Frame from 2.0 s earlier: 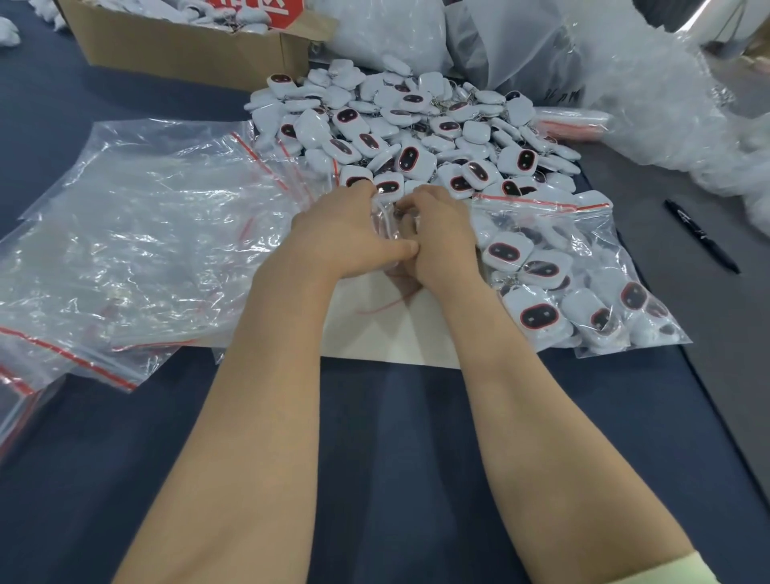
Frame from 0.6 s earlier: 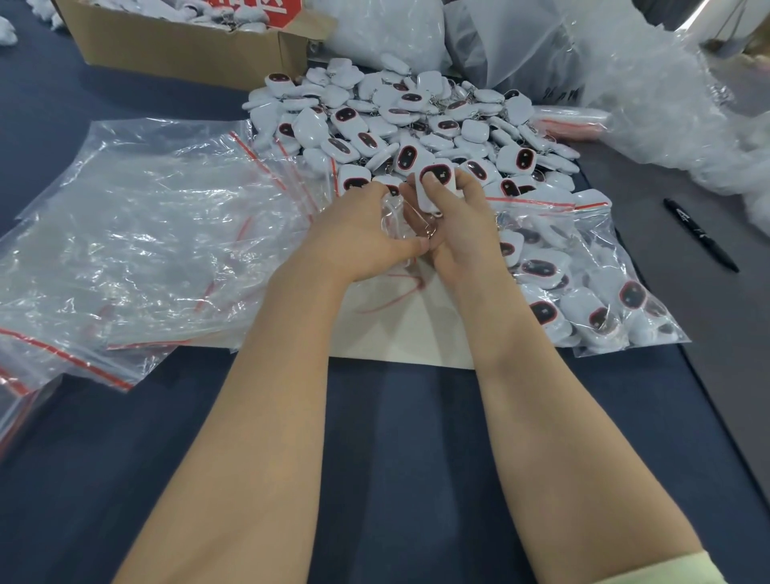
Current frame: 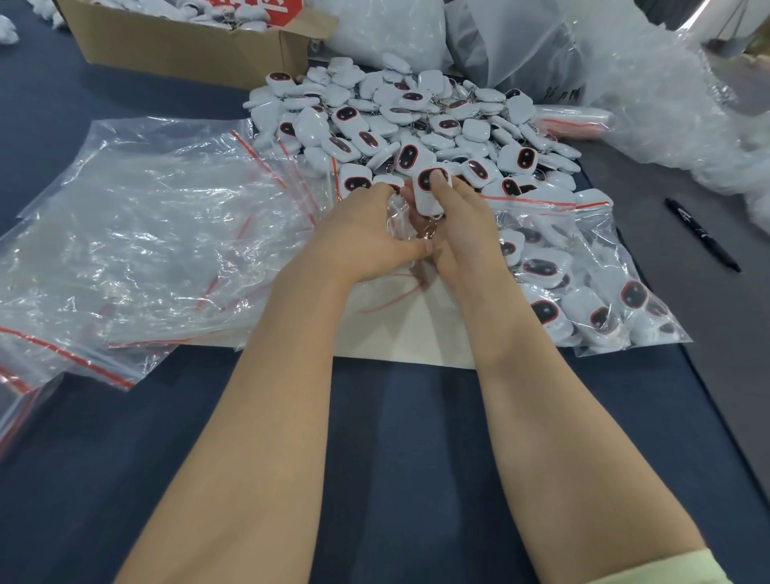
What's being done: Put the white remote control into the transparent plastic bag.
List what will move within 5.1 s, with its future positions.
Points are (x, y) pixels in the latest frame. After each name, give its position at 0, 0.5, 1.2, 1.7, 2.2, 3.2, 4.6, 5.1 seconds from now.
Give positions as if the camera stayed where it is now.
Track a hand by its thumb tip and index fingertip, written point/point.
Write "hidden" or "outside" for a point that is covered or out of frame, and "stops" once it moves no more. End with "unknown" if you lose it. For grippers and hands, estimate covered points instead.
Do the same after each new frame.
transparent zip bag with red seal: (351, 237) (352, 236) (354, 236) (348, 236) (342, 239) (339, 236) stops
white remote control: (389, 185) (389, 185) (389, 185) (389, 185) (389, 185) (418, 195) (431, 182) (425, 183)
left hand: (437, 242)/(405, 202) (433, 242)/(407, 196) (436, 244)/(402, 188) (409, 252)/(390, 215) (387, 257)/(379, 219) (398, 238)/(391, 203) (407, 220)/(396, 182) (407, 217)/(399, 179)
right hand: (424, 182)/(415, 182) (414, 207)/(406, 190) (390, 183)/(386, 215) (395, 176)/(372, 213) (378, 192)/(378, 190) (426, 199)/(424, 174) (412, 175)/(412, 184) (422, 173)/(408, 182)

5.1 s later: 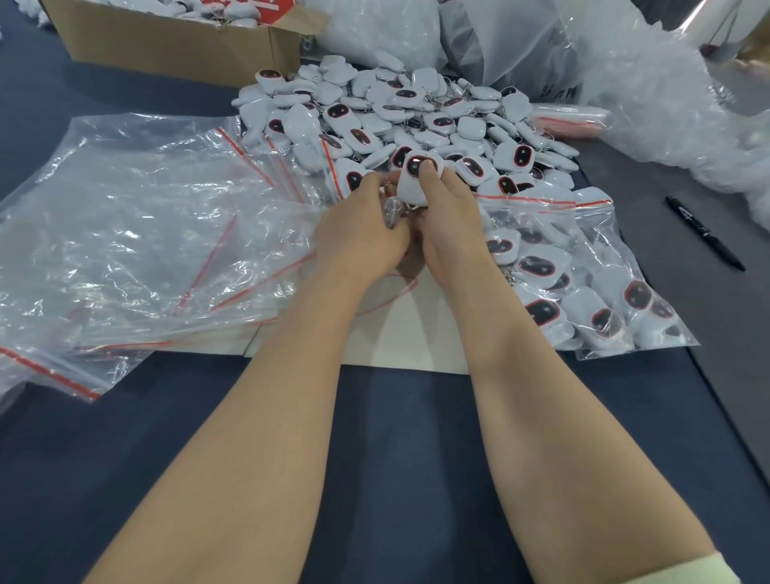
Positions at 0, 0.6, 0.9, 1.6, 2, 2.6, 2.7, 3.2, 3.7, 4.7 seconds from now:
white remote control: (417, 178) (423, 172) (436, 166) hidden hidden hidden hidden hidden hidden hidden
white remote control: hidden hidden hidden hidden hidden (386, 198) (390, 201) (436, 162) (435, 168) (427, 169)
left hand: (399, 216)/(391, 176) (398, 215)/(391, 182) (401, 200)/(384, 177) (370, 149)/(366, 164) (346, 138)/(350, 165) (358, 148)/(353, 167) (358, 147)/(353, 168) (370, 150)/(367, 173) stops
right hand: (415, 170)/(400, 179) (408, 195)/(401, 175) (418, 169)/(428, 174) (380, 179)/(384, 198) (405, 201)/(384, 189) (382, 213)/(384, 173) (382, 217)/(395, 175) (424, 167)/(423, 160) (417, 159)/(420, 157) (413, 176)/(406, 165)

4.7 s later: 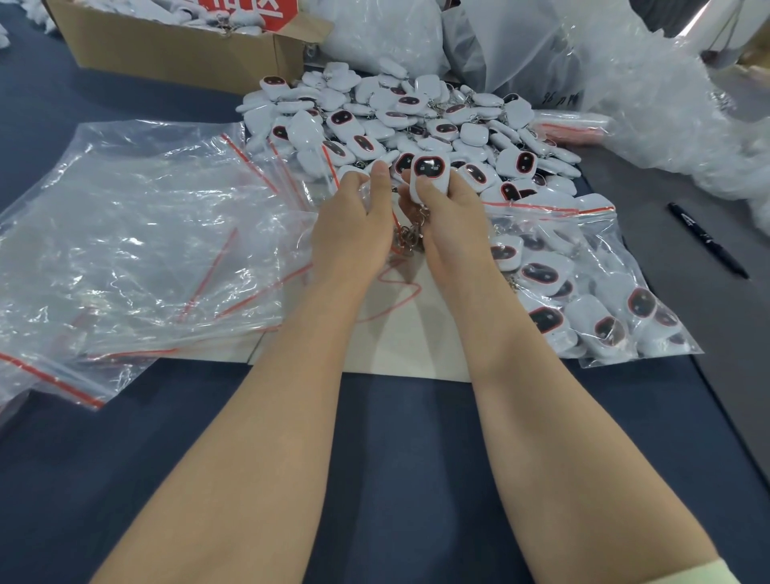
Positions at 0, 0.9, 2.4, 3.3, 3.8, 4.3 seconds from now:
transparent zip bag with red seal: (322, 234) (322, 234) (323, 235) (353, 235) (354, 234) (343, 238)
white remote control: (430, 176) (416, 168) (414, 181) (433, 181) (437, 177) (397, 203)
left hand: (377, 159)/(375, 182) (375, 157)/(375, 183) (374, 158)/(374, 182) (363, 127)/(392, 162) (437, 261)/(384, 164) (395, 187)/(389, 193)
right hand: (416, 183)/(409, 172) (401, 183)/(417, 176) (409, 182)/(403, 172) (415, 190)/(432, 172) (426, 182)/(444, 153) (394, 179)/(423, 190)

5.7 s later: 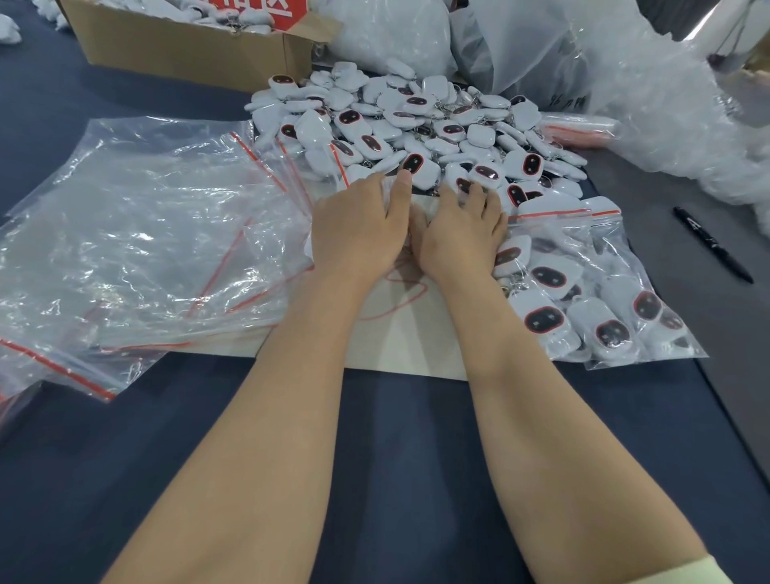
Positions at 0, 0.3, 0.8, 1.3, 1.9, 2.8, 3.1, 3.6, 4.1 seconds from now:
transparent zip bag with red seal: (331, 235) (330, 235) (332, 235) (330, 235) (342, 230) (361, 229) stops
white remote control: (461, 181) (446, 172) (434, 163) (431, 184) (450, 182) stops
left hand: (403, 167)/(384, 205) (403, 165)/(382, 209) (403, 164)/(383, 208) (400, 163)/(383, 206) (378, 151)/(386, 187) (311, 152)/(347, 168) (309, 132)/(368, 160) (304, 136)/(326, 130) (410, 167)/(392, 152)
right hand: (419, 203)/(449, 181) (445, 177)/(464, 160) (423, 165)/(434, 165) (434, 163)/(413, 175) (441, 169)/(440, 171) (439, 171)/(433, 172) stops

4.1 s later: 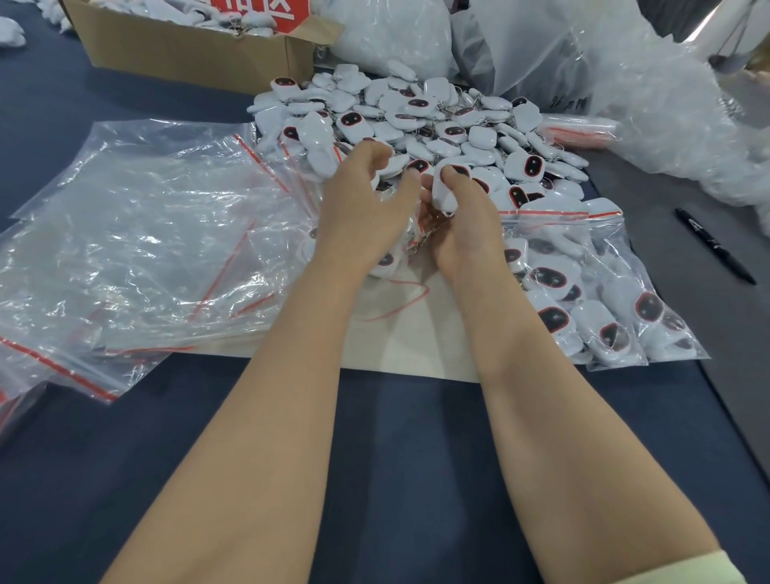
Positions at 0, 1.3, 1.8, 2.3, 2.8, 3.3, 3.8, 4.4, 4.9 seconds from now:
transparent zip bag with red seal: (355, 235) (327, 230) (324, 226) stops
white remote control: (449, 187) (432, 178) (407, 189) hidden hidden hidden hidden hidden hidden
left hand: (412, 169)/(394, 154) (397, 182)/(386, 186) (382, 164)/(374, 181) (396, 149)/(383, 163) (401, 163)/(385, 180) (402, 164)/(388, 180) (403, 169)/(390, 183) stops
right hand: (436, 175)/(433, 176) (413, 192)/(409, 181) (403, 181)/(416, 187) (392, 192)/(366, 194) (421, 225)/(428, 192) (451, 200)/(434, 180) (424, 184)/(424, 168) (413, 178)/(414, 178) (432, 176)/(420, 175)

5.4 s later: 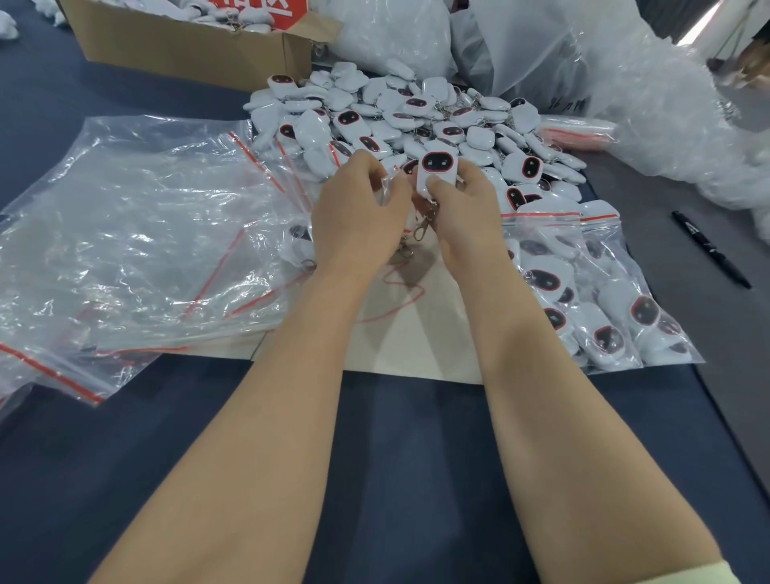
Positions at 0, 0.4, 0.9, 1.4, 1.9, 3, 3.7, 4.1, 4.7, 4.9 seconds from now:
transparent zip bag with red seal: (314, 225) (313, 222) (315, 216) (316, 206) (313, 206) (298, 225) (307, 226) stops
white remote control: (437, 172) (387, 183) hidden hidden hidden hidden hidden hidden hidden hidden
left hand: (399, 166)/(386, 181) (390, 156)/(379, 172) (398, 138)/(390, 155) (310, 106)/(323, 137) (306, 110)/(317, 139) (375, 141)/(369, 173) (412, 175)/(402, 190) stops
right hand: (427, 188)/(424, 169) (402, 174)/(429, 182) (381, 187)/(373, 192) (433, 188)/(404, 171) (351, 231)/(371, 179) (407, 216)/(405, 189) (427, 184)/(429, 174) (417, 181)/(419, 183) (436, 183)/(428, 183) (424, 182)/(425, 184)

